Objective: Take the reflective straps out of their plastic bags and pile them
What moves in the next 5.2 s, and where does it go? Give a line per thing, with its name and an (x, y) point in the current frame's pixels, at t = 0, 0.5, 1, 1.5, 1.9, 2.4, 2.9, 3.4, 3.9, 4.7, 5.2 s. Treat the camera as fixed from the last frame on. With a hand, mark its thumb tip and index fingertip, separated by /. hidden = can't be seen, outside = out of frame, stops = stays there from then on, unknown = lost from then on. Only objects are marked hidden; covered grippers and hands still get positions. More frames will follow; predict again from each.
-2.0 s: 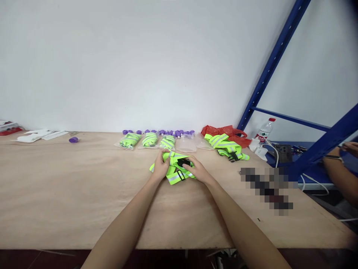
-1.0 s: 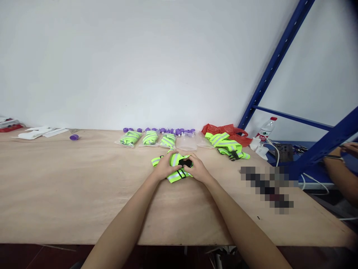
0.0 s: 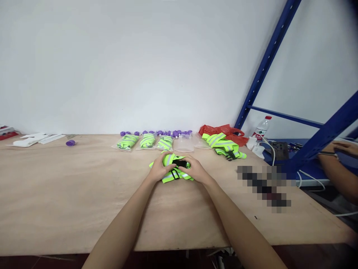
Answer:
neon green reflective strap with black buckle: (174, 168) (175, 168) (174, 167) (174, 167) (174, 165) (182, 162) (177, 174) (179, 177) (178, 164) (226, 104) (228, 151)
left hand: (176, 164)/(173, 153) (176, 165)/(174, 154) (176, 163)/(174, 154) (172, 160)/(169, 152) (164, 153)/(161, 148) (151, 147)/(152, 146) (162, 150)/(163, 157) (169, 154)/(169, 164) (156, 149)/(157, 149) (158, 154)/(161, 154) (159, 156)/(162, 156)
right hand: (179, 167)/(177, 161) (179, 168)/(179, 163) (179, 165)/(179, 162) (180, 165)/(178, 158) (186, 157)/(183, 156) (213, 149)/(210, 149) (193, 150)/(189, 153) (179, 163)/(179, 161) (194, 152)/(196, 150) (241, 72)/(241, 69) (183, 149)/(183, 143)

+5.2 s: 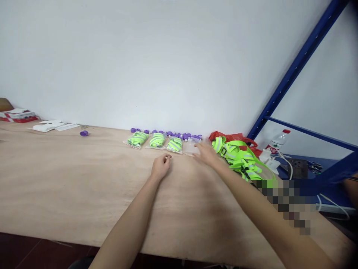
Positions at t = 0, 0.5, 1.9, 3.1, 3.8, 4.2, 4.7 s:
neon green reflective strap with black buckle: (175, 145) (174, 147) (184, 158) (190, 162) (180, 157) (181, 159) (183, 158)
clear plastic bag: (174, 146) (173, 148) (184, 160) (190, 163) (181, 158) stops
left hand: (169, 157)/(172, 158) (170, 153)/(171, 159) (184, 167)/(178, 172) (180, 159)/(180, 169) (176, 154)/(170, 154) (177, 155)/(172, 152) (177, 155)/(177, 159)
right hand: (194, 154)/(194, 147) (178, 153)/(177, 155) (181, 170)/(181, 174) (204, 158)/(204, 162) (193, 160)/(194, 160) (185, 166)/(184, 160) (189, 161)/(187, 159)

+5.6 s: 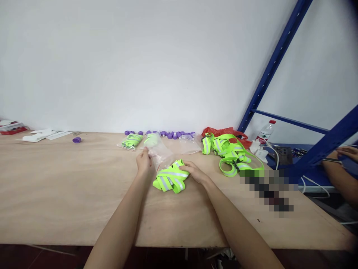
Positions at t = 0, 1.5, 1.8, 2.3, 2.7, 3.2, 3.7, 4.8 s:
neon green reflective strap with black buckle: (171, 178) (174, 184) (173, 171) (172, 163) (177, 163) (173, 164) (174, 164) (174, 159)
right hand: (179, 167)/(177, 166) (190, 155)/(191, 151) (187, 156)/(186, 157) (179, 161)/(180, 163) (177, 163)/(176, 159) (175, 163)/(173, 158) (177, 163)/(173, 159) (185, 162)/(179, 164)

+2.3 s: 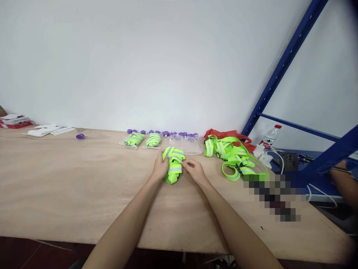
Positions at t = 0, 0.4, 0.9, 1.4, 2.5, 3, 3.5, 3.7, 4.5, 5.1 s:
neon green reflective strap with black buckle: (174, 164) (179, 164) (175, 164) (176, 165) (176, 160) (175, 159) (177, 159) (178, 159) (183, 157) (177, 159)
left hand: (168, 156)/(168, 150) (176, 157)/(176, 149) (171, 154)/(170, 149) (173, 154)/(173, 151) (181, 159)/(178, 151) (180, 158)/(176, 150) (182, 161)/(177, 152) (183, 162)/(176, 149) (185, 169)/(177, 147) (181, 162)/(171, 147)
right hand: (181, 162)/(182, 165) (180, 164)/(178, 160) (178, 164)/(175, 159) (179, 164)/(176, 159) (187, 164)/(182, 166) (183, 163)/(177, 160) (183, 165)/(178, 155) (183, 165)/(179, 156) (182, 165)/(181, 158) (180, 163)/(176, 164)

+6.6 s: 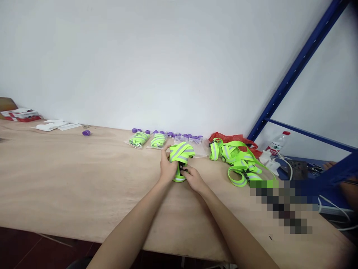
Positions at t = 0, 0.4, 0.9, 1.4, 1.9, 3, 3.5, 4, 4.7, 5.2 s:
neon green reflective strap with black buckle: (241, 163) (241, 163) (241, 163) (241, 163) (241, 163) (241, 163) (241, 163) (243, 164) (229, 156) (234, 160)
neon green reflective strap with black buckle: (181, 158) (173, 158) (183, 159) (181, 154) (181, 153) (207, 159) (249, 119) (233, 141) stops
left hand: (179, 160)/(172, 145) (169, 154)/(162, 146) (169, 155)/(170, 154) (157, 149)/(162, 145) (154, 143)/(165, 143) (181, 158)/(181, 156) (188, 165)/(188, 165) (188, 165)/(189, 166) (164, 154)/(165, 152) (158, 151)/(157, 144)
right hand: (181, 171)/(179, 174) (183, 171)/(184, 175) (201, 158)/(201, 159) (219, 156)/(218, 159) (223, 153)/(220, 152) unknown

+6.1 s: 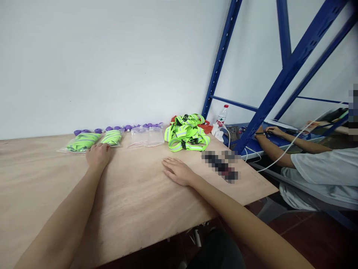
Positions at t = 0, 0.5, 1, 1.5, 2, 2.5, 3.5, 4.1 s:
rolled reflective strap in a clear bag: (111, 138) (111, 146) (128, 159) (128, 156) stops
left hand: (108, 147)/(109, 148) (110, 155)/(111, 156) (138, 171)/(138, 173) (142, 162)/(141, 164) (142, 162)/(142, 162) (142, 163)/(144, 163) (139, 167)/(137, 168) (141, 165)/(140, 167)
right hand: (164, 172)/(160, 163) (164, 171)/(161, 162) (161, 166)/(159, 159) (141, 158)/(143, 164) (141, 160)/(143, 160) (140, 159)/(146, 160) (138, 161)/(144, 162) (140, 162)/(144, 164)

